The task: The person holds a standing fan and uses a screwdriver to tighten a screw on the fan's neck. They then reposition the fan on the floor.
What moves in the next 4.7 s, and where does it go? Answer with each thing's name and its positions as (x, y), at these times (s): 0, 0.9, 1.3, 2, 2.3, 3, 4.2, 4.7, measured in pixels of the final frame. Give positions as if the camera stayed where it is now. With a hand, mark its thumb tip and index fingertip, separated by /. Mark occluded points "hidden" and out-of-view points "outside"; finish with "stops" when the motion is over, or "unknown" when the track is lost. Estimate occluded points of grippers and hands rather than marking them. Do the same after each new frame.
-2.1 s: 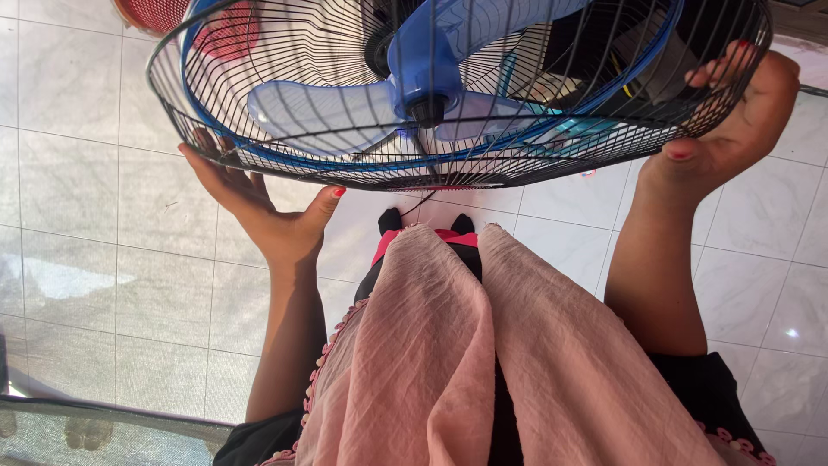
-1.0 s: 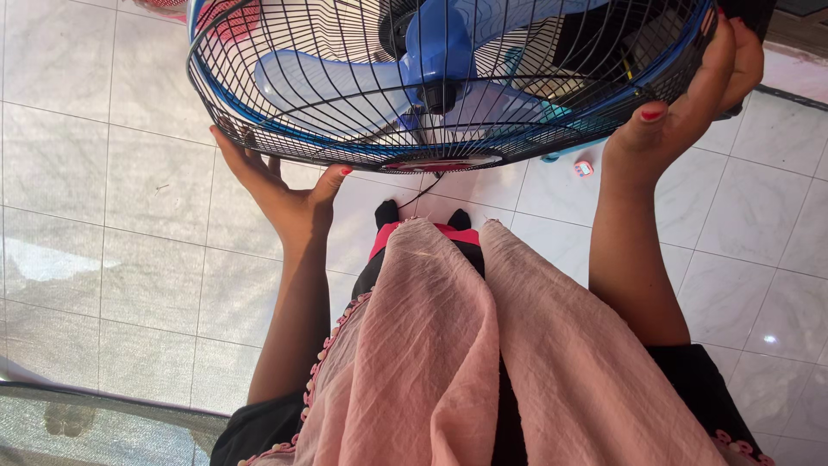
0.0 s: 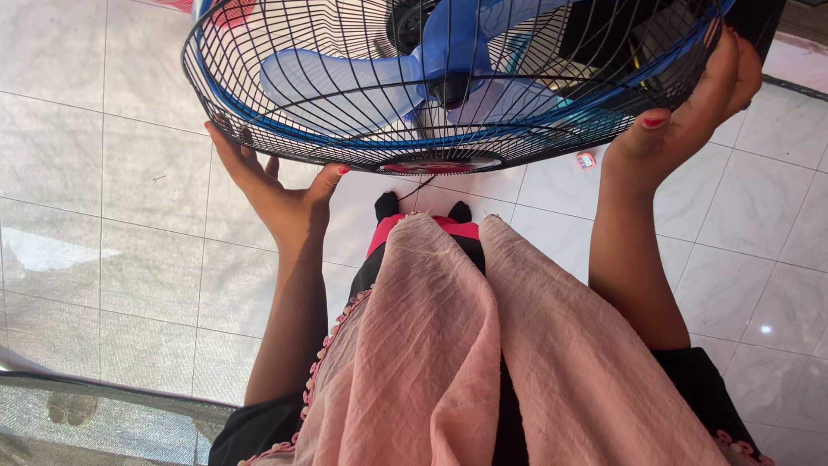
black wire front fan grille: (450, 93) (547, 151) (578, 170) (538, 173) (519, 157) (491, 102) (466, 90) (467, 78)
left hand: (348, 171)/(214, 135) (305, 171)/(260, 153) (331, 129)/(336, 125) (319, 145)/(307, 154) (294, 152)/(285, 148) (346, 211)/(236, 155) (352, 177)/(239, 123) (351, 173)/(234, 118)
right hand: (657, 130)/(717, 33) (776, 170)/(766, 157) outside/(821, 177) (810, 148)/(775, 136) (801, 117)/(761, 119) (824, 6)/(769, 46) (781, 51)/(730, 39) (723, 91)/outside

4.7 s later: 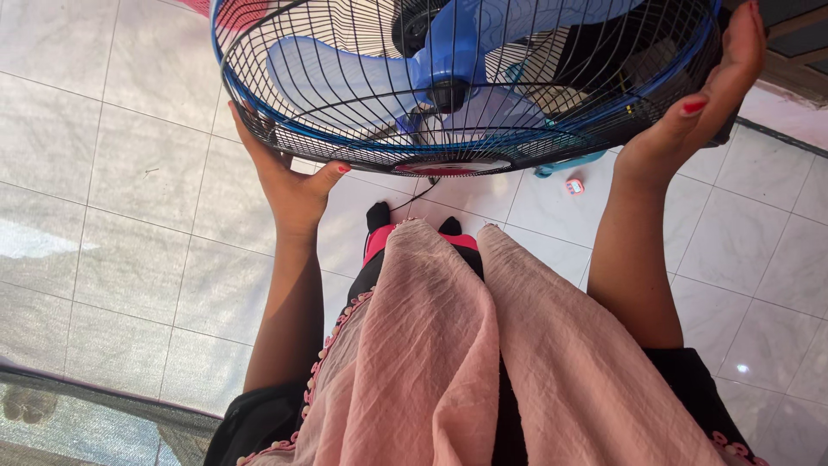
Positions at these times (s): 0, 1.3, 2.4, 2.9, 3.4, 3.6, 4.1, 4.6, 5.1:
black wire front fan grille: (466, 88) (465, 86) (478, 93) (475, 109) (548, 147) (545, 143) (516, 135) (464, 113) (469, 90)
left hand: (348, 171)/(236, 110) (352, 171)/(240, 113) (354, 164)/(238, 99) (322, 180)/(242, 114) (328, 142)/(329, 131) (330, 130)/(328, 131) (315, 125)/(315, 129) (237, 165)/(226, 125) (355, 167)/(250, 127)
right hand: (698, 117)/(737, 19) (610, 131)/outside (625, 144)/(726, 28) (621, 167)/(699, 104) (698, 225)/(763, 186) (690, 228)/(767, 189) (686, 215)/(769, 147) (637, 181)/(713, 109) (644, 142)/(750, 16)

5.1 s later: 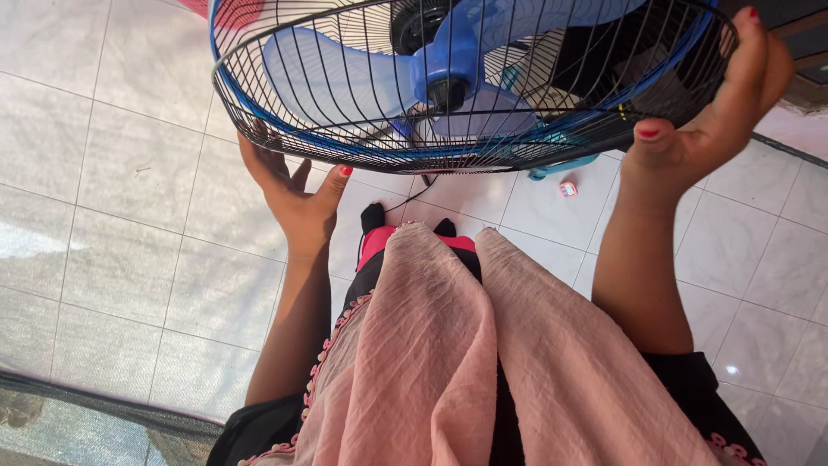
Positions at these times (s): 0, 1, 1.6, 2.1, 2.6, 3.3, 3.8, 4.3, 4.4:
black wire front fan grille: (466, 91) (471, 67) (471, 65) (468, 66) (469, 71) (465, 69) stops
left hand: (352, 166)/(248, 125) (366, 147)/(257, 109) (364, 141)/(254, 103) (365, 134)/(256, 93) (365, 141)/(248, 107) (365, 139)/(255, 109) (360, 137)/(255, 105) (357, 130)/(260, 100) (356, 128)/(259, 103)
right hand: (637, 143)/(742, 21) (640, 91)/outside (641, 81)/outside (636, 85)/outside (642, 86)/outside (629, 86)/outside (607, 91)/outside (604, 63)/outside (601, 60)/outside

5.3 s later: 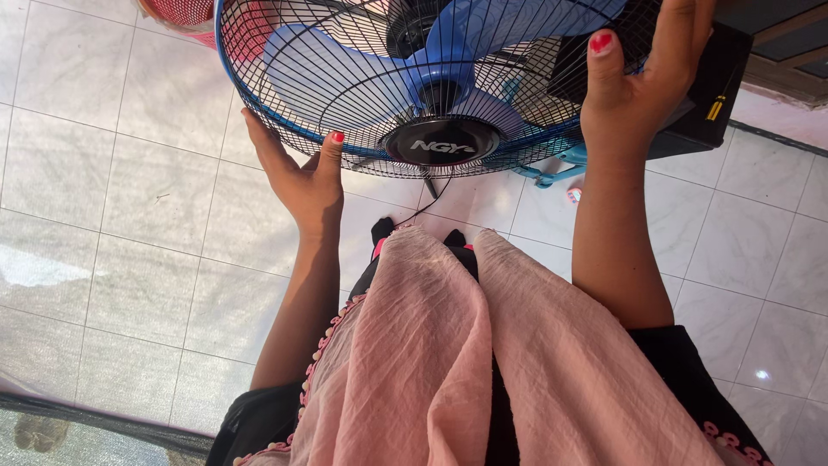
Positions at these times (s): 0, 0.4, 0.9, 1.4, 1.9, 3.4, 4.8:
right hand: (595, 50)/outside (587, 46)/outside (589, 55)/outside (601, 70)/outside (567, 56)/outside (500, 133)/(617, 23) (510, 133)/(619, 56)

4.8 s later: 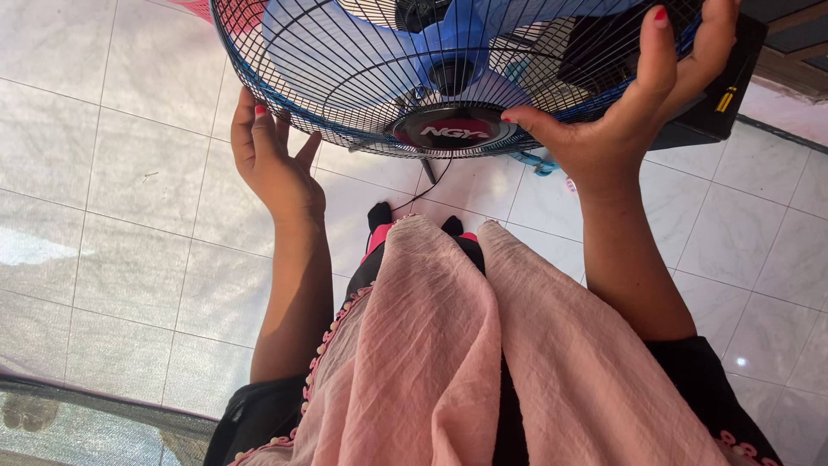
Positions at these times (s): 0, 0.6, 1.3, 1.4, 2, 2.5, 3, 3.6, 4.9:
black wire front fan grille: (455, 60) (455, 58) (450, 53) (453, 53) (476, 64) (473, 63) (469, 57) (468, 52) (461, 48)
left hand: (256, 114)/(252, 88) (267, 121)/(249, 88) (263, 114)/(241, 76) (266, 116)/(247, 81) (284, 158)/(274, 120) (288, 157)/(278, 120) (275, 131)/(260, 92) (271, 133)/(252, 89) (241, 114)/(232, 78)
right hand: (521, 122)/(647, 41) (515, 129)/(632, 58) (523, 93)/(644, 3) (522, 89)/(643, 4) (553, 106)/(694, 17) (553, 110)/(698, 27) (548, 90)/(684, 4) (554, 84)/(689, 3) (547, 88)/(664, 7)

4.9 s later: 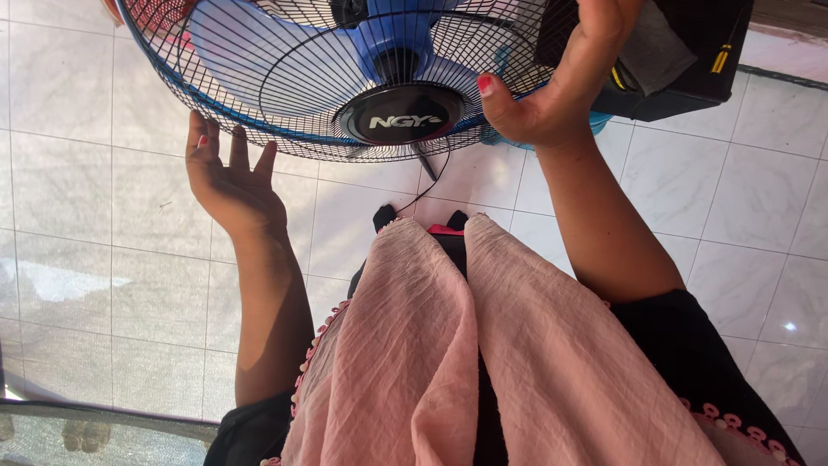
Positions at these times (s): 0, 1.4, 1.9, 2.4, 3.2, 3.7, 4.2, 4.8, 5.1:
black wire front fan grille: (395, 54) (394, 56) (390, 58) (396, 59) (404, 63) (404, 69) stops
left hand: (198, 146)/(191, 112) (182, 146)/(206, 104) (202, 152)/(219, 114) (210, 152)/(224, 117) (321, 180)/(303, 132) (336, 158)/(332, 150) (328, 159)/(328, 139) (330, 162)/(350, 153) (326, 162)/(348, 156)
right hand: (481, 83)/outside (477, 98)/outside (483, 94)/outside (470, 92)/outside (477, 102)/outside (477, 114)/(573, 13) (477, 120)/(567, 25) (481, 131)/(578, 37) (485, 125)/(580, 45)

